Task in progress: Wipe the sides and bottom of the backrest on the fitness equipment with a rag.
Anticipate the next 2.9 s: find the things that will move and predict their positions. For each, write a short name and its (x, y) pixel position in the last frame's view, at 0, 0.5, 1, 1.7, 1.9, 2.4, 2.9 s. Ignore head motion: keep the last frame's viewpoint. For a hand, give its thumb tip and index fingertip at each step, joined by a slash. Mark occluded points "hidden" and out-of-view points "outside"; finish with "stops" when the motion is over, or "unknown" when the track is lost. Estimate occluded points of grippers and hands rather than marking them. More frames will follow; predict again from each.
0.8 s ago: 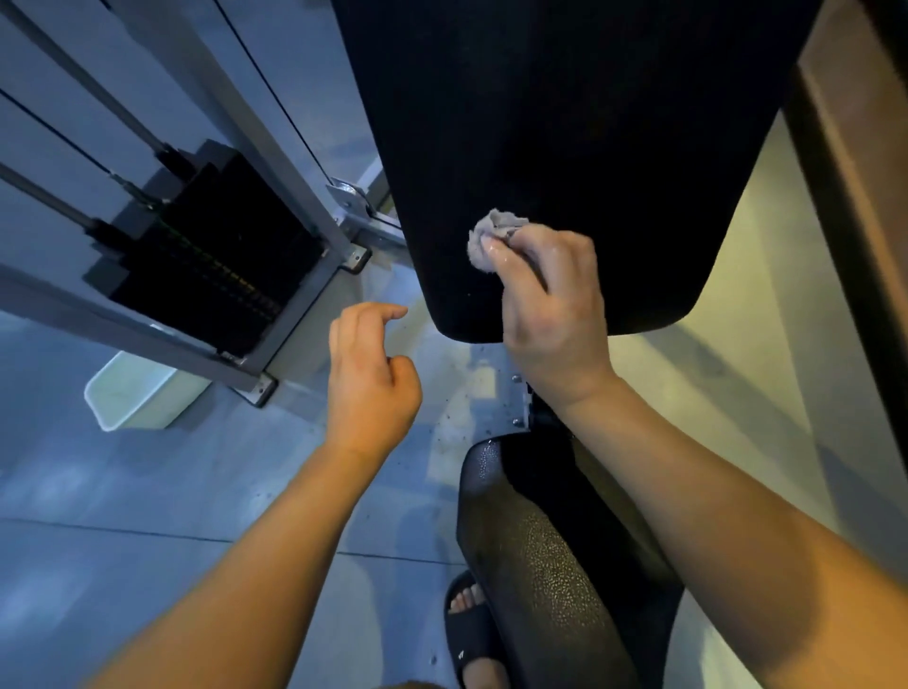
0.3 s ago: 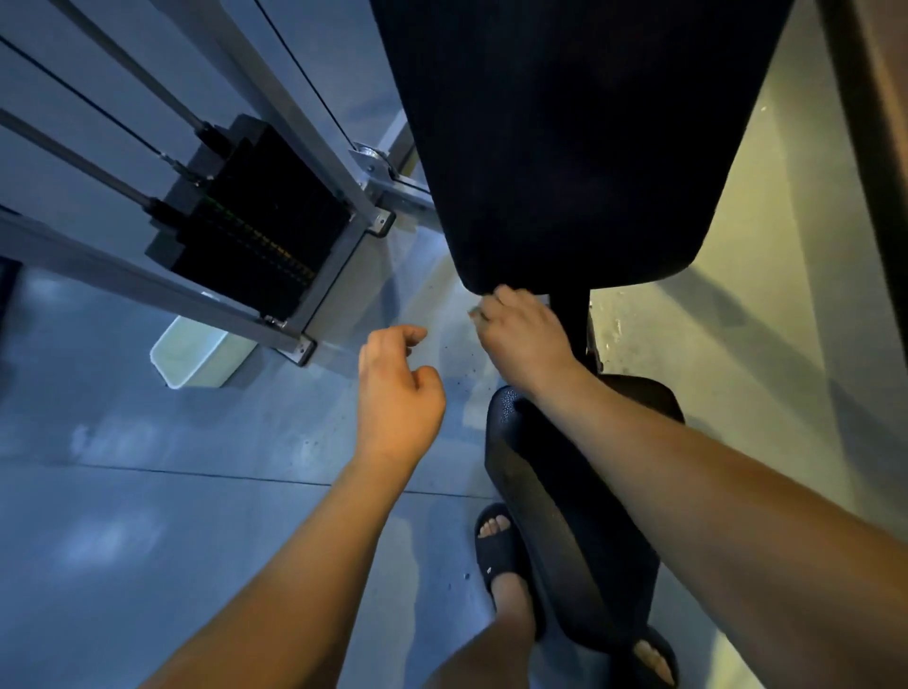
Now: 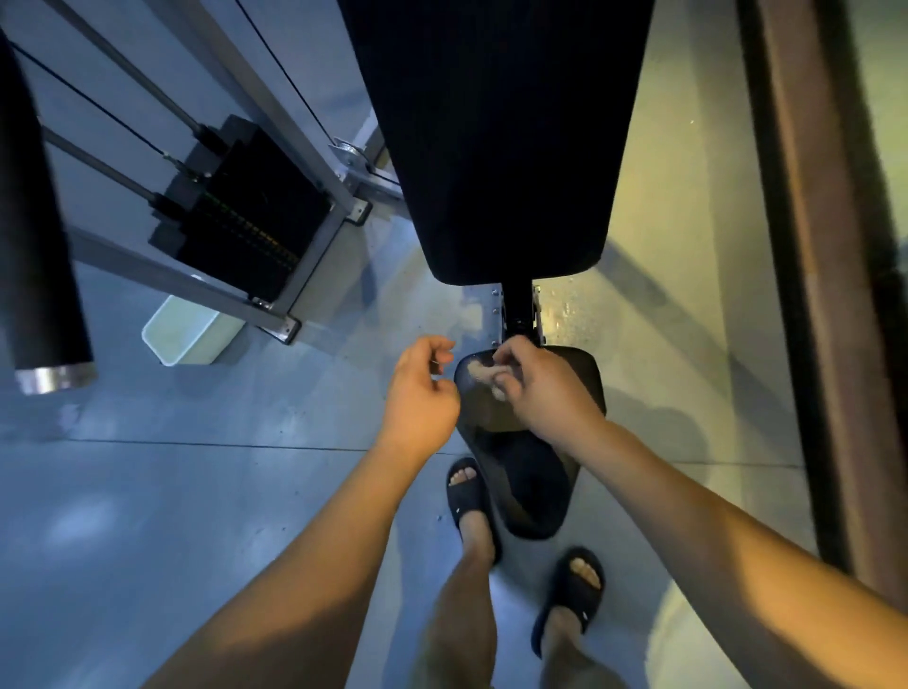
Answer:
small gray rag: (490, 376) (593, 399) hidden outside outside outside outside
left hand: (434, 386)/(453, 350) (477, 313)/(465, 404) unknown
right hand: (499, 371)/(497, 363) (799, 101)/(667, 231) unknown

